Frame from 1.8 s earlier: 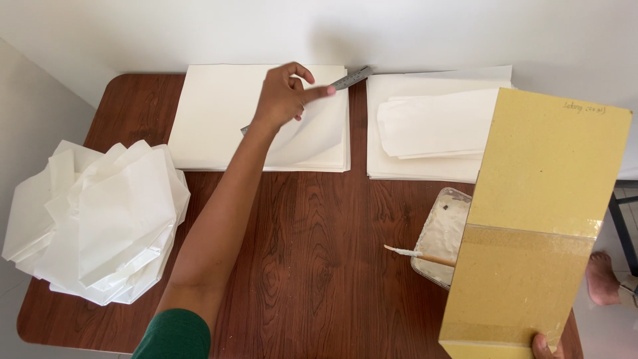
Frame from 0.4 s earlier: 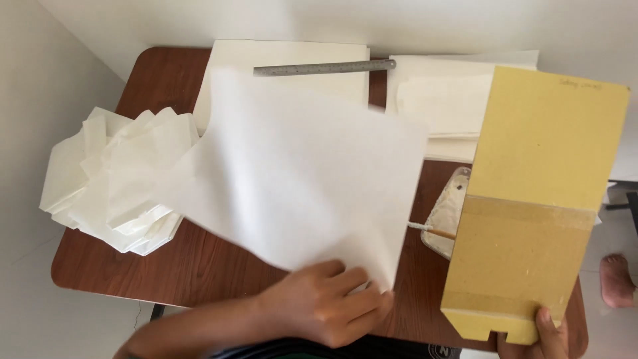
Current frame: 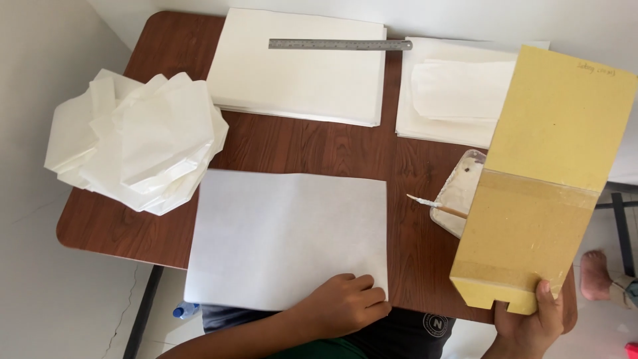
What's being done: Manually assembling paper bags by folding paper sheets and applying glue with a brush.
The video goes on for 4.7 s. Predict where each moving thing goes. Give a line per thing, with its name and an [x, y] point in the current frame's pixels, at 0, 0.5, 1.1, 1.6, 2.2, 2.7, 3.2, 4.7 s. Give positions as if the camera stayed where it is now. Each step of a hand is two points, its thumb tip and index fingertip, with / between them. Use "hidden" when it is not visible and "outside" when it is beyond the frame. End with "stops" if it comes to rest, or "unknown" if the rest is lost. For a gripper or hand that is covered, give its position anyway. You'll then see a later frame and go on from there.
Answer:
yellow cardboard template: [540, 183] [573, 205] [350, 173] [350, 167] [339, 155] stops
white paper sheet: [289, 239] [299, 229] [317, 224] [315, 218] stops
left hand: [386, 300]/[379, 305] [301, 248]/[300, 228] [302, 248]/[303, 212] [300, 243]/[283, 198] [268, 210]/[275, 184] stops
right hand: [546, 281]/[549, 247] [548, 307]/[557, 271] [357, 263]/[375, 231] [360, 230]/[389, 202] [339, 250]/[340, 222] [335, 251]/[337, 227] [337, 251]/[332, 230] [338, 251]/[332, 230]

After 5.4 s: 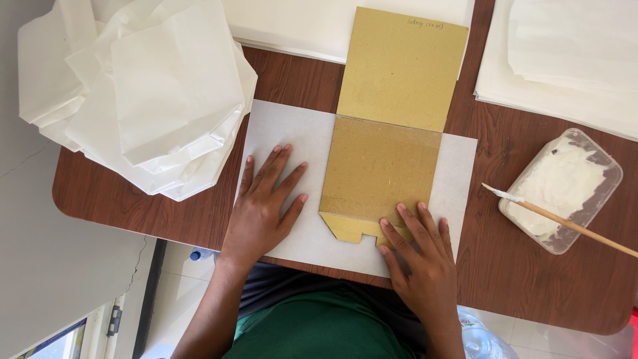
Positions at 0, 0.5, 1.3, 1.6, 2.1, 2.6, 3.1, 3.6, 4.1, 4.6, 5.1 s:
white paper sheet: [349, 191] [349, 191] [359, 195] [377, 199] [382, 200] [381, 201] [375, 201] [377, 202] [376, 203] [379, 201] [385, 200]
left hand: [303, 193]/[305, 165] [281, 241]/[227, 199] [287, 248]/[252, 224] [358, 274]/[370, 275] [363, 271]/[374, 268] [333, 276]/[336, 261] [352, 242]/[382, 180] [355, 242]/[386, 179] [364, 217]/[386, 178] [386, 176]/[414, 137] [386, 169]/[412, 133]
right hand: [382, 246]/[383, 224] [383, 248]/[385, 224] [383, 248]/[385, 225] [395, 256]/[405, 215] [400, 254]/[392, 222] [402, 254]/[392, 223] [403, 254]/[394, 221] [404, 253]/[402, 212] [399, 245]/[400, 216] [398, 247]/[395, 224] [330, 258]/[323, 229]

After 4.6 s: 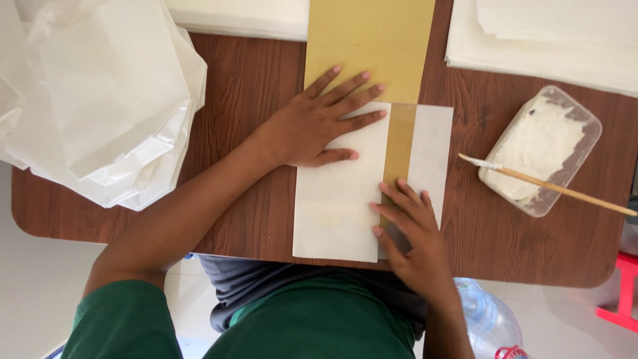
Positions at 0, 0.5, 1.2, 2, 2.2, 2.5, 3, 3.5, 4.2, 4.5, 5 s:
left hand: [360, 156]/[386, 112] [360, 150]/[384, 108] [357, 156]/[381, 137] [375, 200]/[395, 133] [376, 201]/[396, 133] [374, 201]/[394, 126] [371, 198]/[389, 123] [372, 180]/[402, 130] [370, 180]/[390, 117] [370, 182]/[381, 109] [369, 183]/[379, 111]
right hand: [379, 229]/[374, 206] [308, 250]/[298, 221] [362, 227]/[354, 197] [397, 190]/[393, 159] [395, 190]/[393, 159] [401, 193]/[410, 163] [411, 215]/[438, 190] [400, 237]/[393, 218] [405, 236]/[399, 221] [423, 238]/[426, 265] [423, 239]/[424, 261]

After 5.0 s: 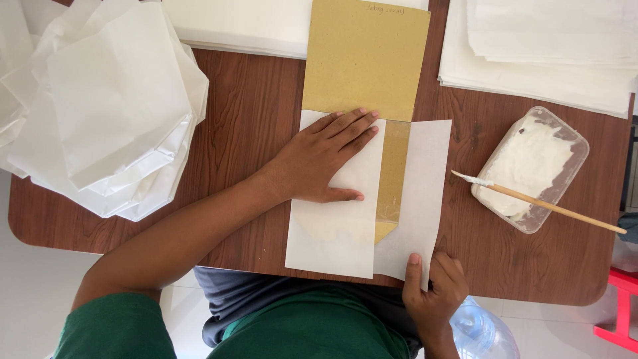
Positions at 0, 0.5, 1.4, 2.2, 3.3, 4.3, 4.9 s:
white paper sheet: [357, 195] [356, 195] [350, 194] [344, 194] [345, 200] [348, 196] [347, 195]
left hand: [365, 198]/[376, 128] [364, 198]/[375, 129] [369, 183]/[380, 139] [350, 155]/[373, 143] [347, 137]/[370, 131] [357, 178]/[377, 144] [354, 165]/[369, 145]
right hand: [418, 254]/[419, 276] [413, 256]/[414, 272] [408, 242]/[391, 237] [342, 263]/[355, 194] [395, 185]/[400, 151] [361, 205]/[375, 152] [333, 296]/[342, 216]

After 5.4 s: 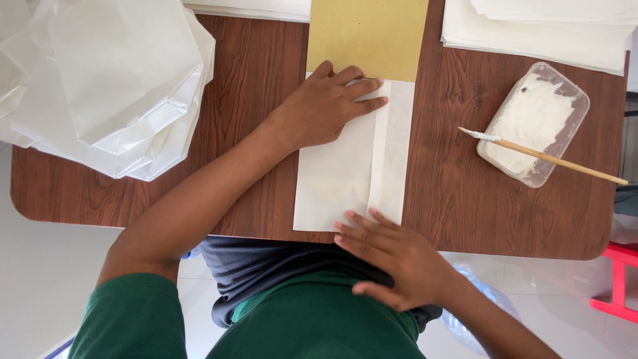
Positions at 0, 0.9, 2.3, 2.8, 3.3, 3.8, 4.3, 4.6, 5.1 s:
left hand: [343, 104]/[381, 99] [375, 141]/[376, 103] [381, 108]/[373, 78] [379, 110]/[370, 77] [361, 109]/[370, 80] [371, 160]/[372, 101] [370, 154]/[377, 99] [352, 130]/[375, 102] [367, 136]/[381, 98]
right hand: [350, 288]/[337, 236] [398, 183]/[385, 172] [412, 209]/[421, 217] [423, 204]/[421, 215] [399, 208]/[405, 172] [388, 209]/[393, 175] [386, 211]/[374, 185] [380, 214]/[368, 187] [362, 248]/[356, 210]

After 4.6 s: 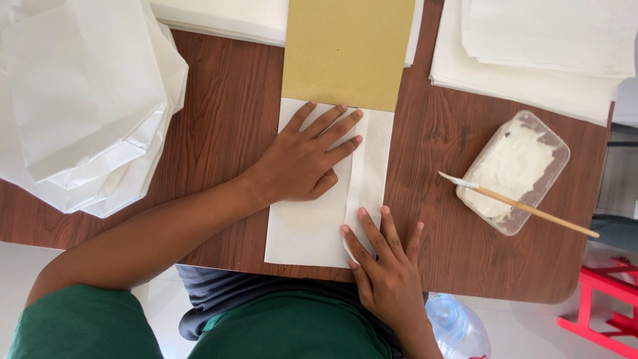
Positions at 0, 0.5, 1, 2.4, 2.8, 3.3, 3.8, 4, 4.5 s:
white paper sheet: [328, 185] [325, 186] [324, 191] [324, 190] [322, 194] [319, 200] [320, 193] [319, 194] [316, 197]
left hand: [333, 166]/[358, 141] [347, 173]/[364, 137] [358, 177]/[365, 139] [325, 135]/[358, 118] [320, 109]/[361, 119] [364, 180]/[354, 125] [360, 171]/[359, 126] [360, 170]/[358, 126] [332, 145]/[345, 115]
right hand: [353, 256]/[343, 228] [332, 293]/[328, 253] [369, 206]/[371, 171] [291, 300]/[299, 235] [279, 267]/[281, 231] [260, 322]/[247, 299] [335, 247]/[359, 198] [322, 288]/[328, 238] [328, 285]/[349, 261]

